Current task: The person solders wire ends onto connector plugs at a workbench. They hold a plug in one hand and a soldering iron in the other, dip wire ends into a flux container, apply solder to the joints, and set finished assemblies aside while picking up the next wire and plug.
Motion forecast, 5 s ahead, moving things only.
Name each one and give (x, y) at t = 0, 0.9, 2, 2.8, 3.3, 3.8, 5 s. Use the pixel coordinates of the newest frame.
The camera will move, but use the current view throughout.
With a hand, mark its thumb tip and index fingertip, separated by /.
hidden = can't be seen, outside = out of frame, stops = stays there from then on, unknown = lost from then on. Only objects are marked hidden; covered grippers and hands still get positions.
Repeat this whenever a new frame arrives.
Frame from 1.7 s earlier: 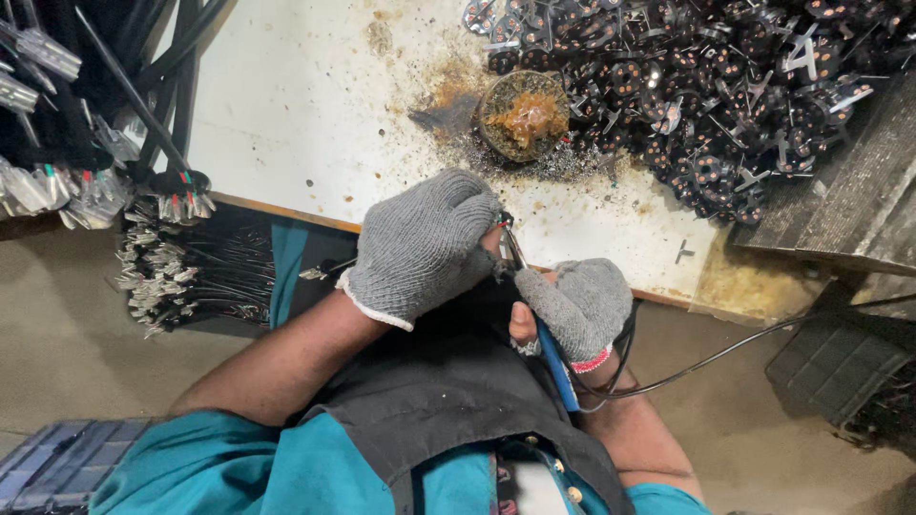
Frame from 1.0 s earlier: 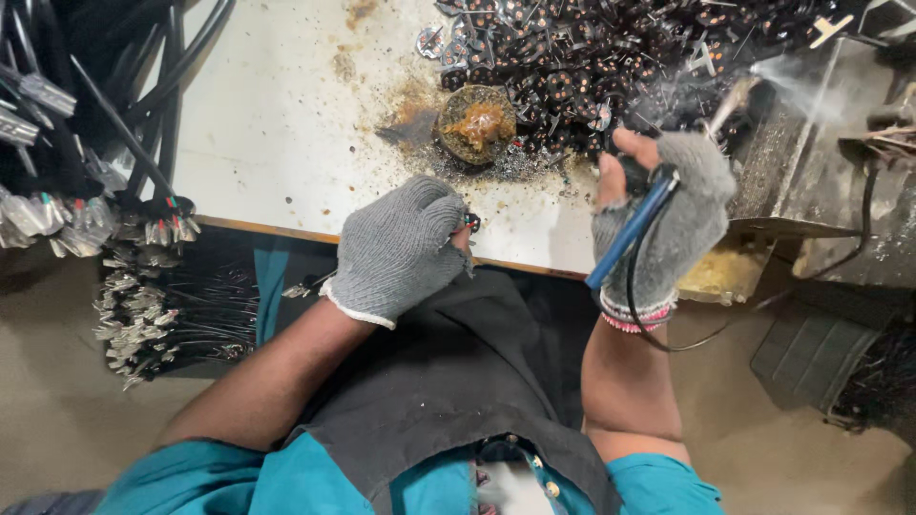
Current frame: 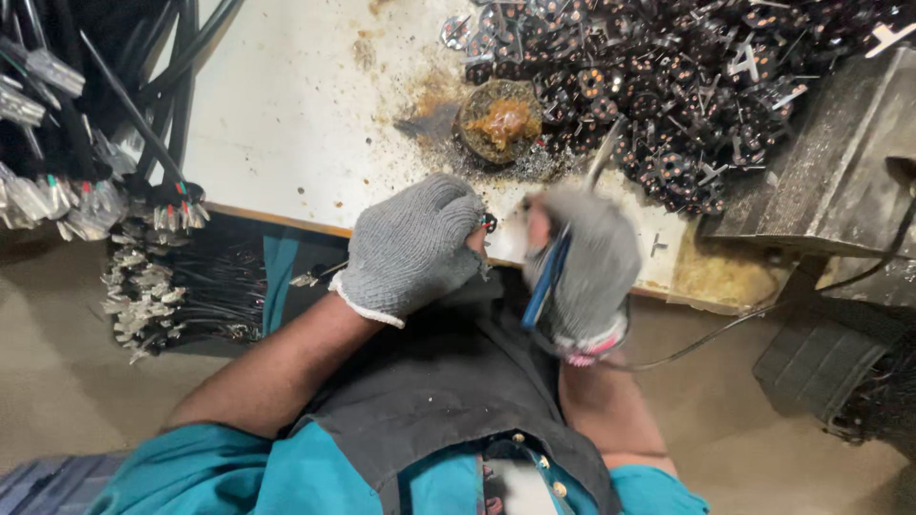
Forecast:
blue-handled soldering iron: (563, 240) (561, 251) (555, 251) (539, 256) (621, 312) (590, 319) (583, 303)
round black connector plug: (523, 227) (517, 213) (518, 214) (497, 217) stops
black cable with colored wire ends: hidden hidden hidden hidden (433, 305) (463, 299) (453, 286)
right hand: (526, 212)/(535, 201) (517, 227)/(524, 215) (525, 220)/(528, 199) (492, 230)/(510, 203) (538, 296)/(535, 281) (522, 297)/(521, 287) (501, 289)/(512, 282)

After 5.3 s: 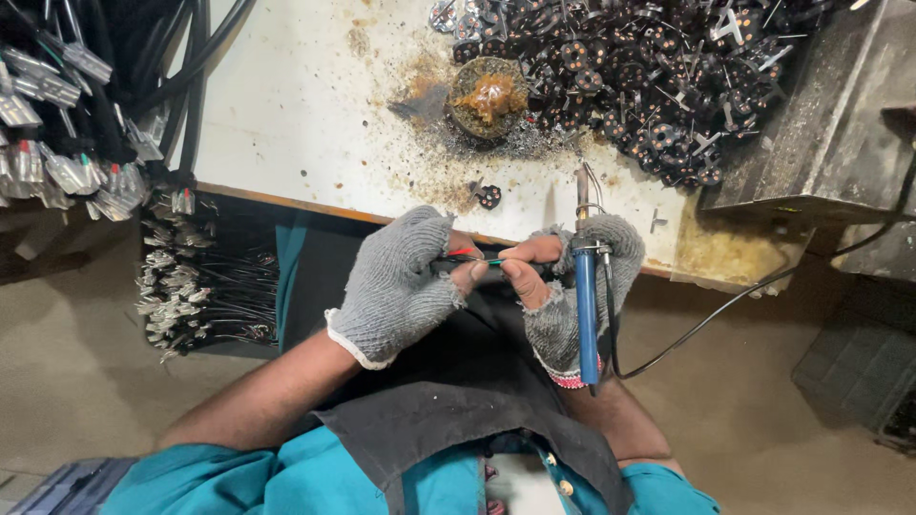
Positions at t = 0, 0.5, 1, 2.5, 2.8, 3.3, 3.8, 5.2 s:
blue-handled soldering iron: (585, 275) (582, 261) (558, 227) (556, 263) (558, 271) (546, 288) (531, 299) (550, 293)
black cable with colored wire ends: (447, 259) (454, 264) (416, 124) (450, 221) (453, 228) (461, 227) stops
small flat metal strip: (474, 189) (474, 189) (474, 189) hidden hidden (499, 238) hidden (504, 241)
left hand: (479, 275)/(466, 258) (470, 264)/(460, 250) (461, 131)/(434, 122) (468, 225)/(468, 215) (476, 216)/(468, 215) (471, 233)/(466, 218) (468, 229)/(465, 213) (475, 216)/(465, 210)
right hand: (506, 263)/(519, 256) (511, 251)/(553, 230) (508, 194)/(523, 193) (527, 278)/(544, 218) (523, 273)/(535, 233) (515, 271)/(521, 250) (508, 273)/(517, 281) (520, 267)/(533, 252)

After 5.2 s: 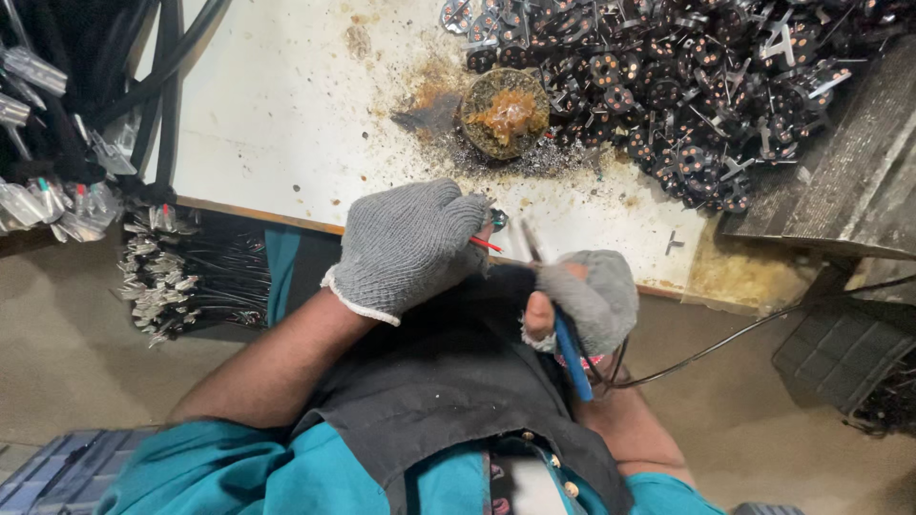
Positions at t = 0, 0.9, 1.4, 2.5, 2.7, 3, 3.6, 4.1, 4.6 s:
blue-handled soldering iron: (558, 318) (569, 270) (583, 279) (594, 253) (591, 255) (587, 254) (583, 251) (586, 275) (537, 253)
round black connector plug: (497, 220) (497, 224) (508, 220) (443, 57) (443, 62) (445, 60) (441, 63) (532, 247) (484, 233)
black cable with colored wire ends: (471, 239) (476, 238) (468, 246) (422, 127) (418, 128) (420, 128) (419, 124) (450, 265) (444, 242)
small flat metal strip: (512, 263) hidden hidden (513, 230) (511, 234) (509, 237) (510, 239) hidden hidden
left hand: (481, 232)/(471, 225) (485, 248)/(479, 218) (487, 262)/(480, 251) (459, 140)/(441, 133) (460, 138)/(441, 129) (463, 137)/(439, 129) (457, 131)/(430, 130) (483, 295)/(473, 286) (466, 251)/(453, 236)
right hand: (528, 288)/(542, 272) (493, 244)/(500, 244) (505, 257)/(512, 257) (526, 220)/(535, 220) (524, 221)/(533, 220) (524, 218)/(534, 217) (524, 214)/(557, 208) (498, 249)/(529, 221) (483, 239)/(493, 211)

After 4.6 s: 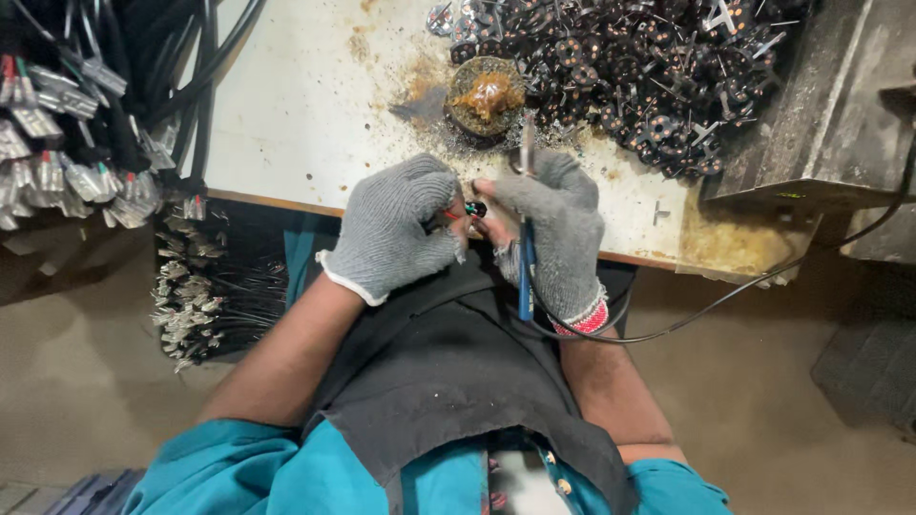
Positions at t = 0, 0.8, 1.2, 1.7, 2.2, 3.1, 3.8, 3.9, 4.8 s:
blue-handled soldering iron: (527, 222) (531, 227) (541, 259) (545, 284) (528, 304) (539, 306) (540, 298) (554, 287) (604, 216)
black cable with colored wire ends: (441, 219) (448, 219) (453, 213) (462, 228) (470, 226) (473, 224) (468, 224) (469, 221) (473, 211)
left hand: (462, 229)/(449, 214) (468, 212)/(456, 205) (469, 214)/(455, 204) (468, 224)/(463, 198) (470, 227)/(466, 198) (471, 240)/(469, 200) (471, 215)/(470, 198) stops
right hand: (476, 214)/(483, 185) (483, 218)/(499, 196) (505, 241)/(512, 211) (511, 263)/(515, 246) (505, 295)/(498, 271) (513, 292)/(508, 267) (509, 276)/(516, 255) (517, 261)/(529, 243) (558, 192)/(610, 163)

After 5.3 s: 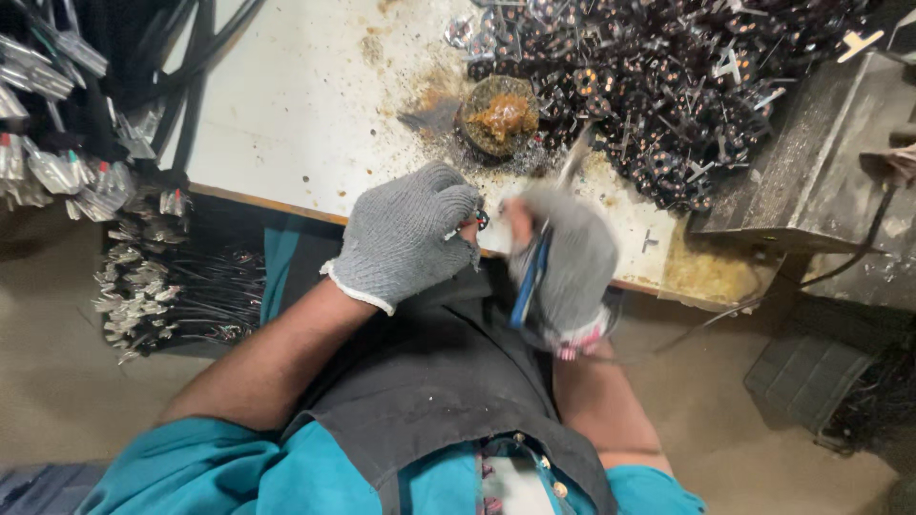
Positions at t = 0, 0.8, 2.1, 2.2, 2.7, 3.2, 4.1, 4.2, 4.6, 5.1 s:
blue-handled soldering iron: (545, 235) (534, 243) (575, 252) (543, 247) (536, 248) (539, 250) (574, 311) (594, 316) (580, 352) (581, 326)
black cable with colored wire ends: (465, 226) (467, 226) hidden hidden outside outside hidden hidden hidden hidden
round black connector plug: (523, 212) (509, 193) (515, 206) (511, 207) (495, 205) stops
black cable with colored wire ends: hidden hidden hidden hidden hidden outside (464, 299) (459, 292) (448, 304) (448, 297)
left hand: (473, 228)/(470, 211) (469, 231)/(466, 218) outside (617, 118)/(611, 98) (184, 84)/(173, 94) (123, 43)/(99, 18) (489, 322)/(491, 279) (490, 315)/(490, 284) (484, 315)/(477, 309) (490, 319)/(483, 303)
right hand: (515, 209)/(519, 208) (502, 207)/(505, 222) (534, 218)/(542, 199) (513, 216)/(514, 198) (496, 225)/(507, 197) (496, 225)/(518, 196) (493, 295)/(502, 290) (501, 297)/(520, 293) (501, 319)/(516, 312) (502, 304)/(510, 302)

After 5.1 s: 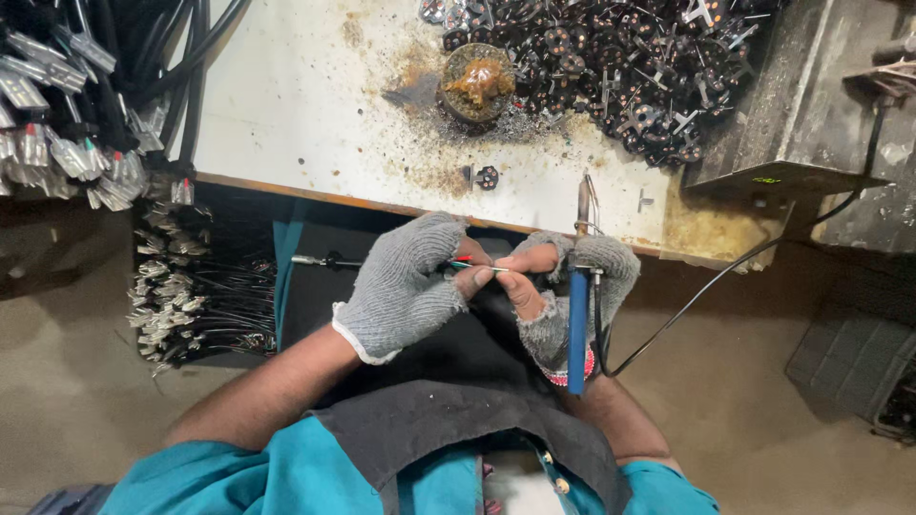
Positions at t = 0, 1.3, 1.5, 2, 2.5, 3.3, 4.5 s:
blue-handled soldering iron: (580, 283) (536, 205) (529, 203) (556, 246) (542, 268) (527, 276) (525, 285)
black cable with colored wire ends: (445, 263) (412, 107) (402, 108) (439, 198) (450, 203) stops
small flat metal strip: (467, 175) (467, 175) (467, 175) (517, 180) (492, 224) (487, 232) (489, 238)
left hand: (487, 279)/(479, 265) (453, 108)/(437, 107) (448, 113)/(430, 111) (460, 206)/(452, 191) (458, 207)/(457, 197) (458, 210)/(459, 187) (466, 208)/(460, 188)
right hand: (500, 269)/(508, 266) (501, 192)/(497, 162) (485, 197)/(491, 167) (521, 258)/(536, 216) (512, 248)/(521, 234) (505, 264)/(504, 240) (500, 268)/(508, 267)

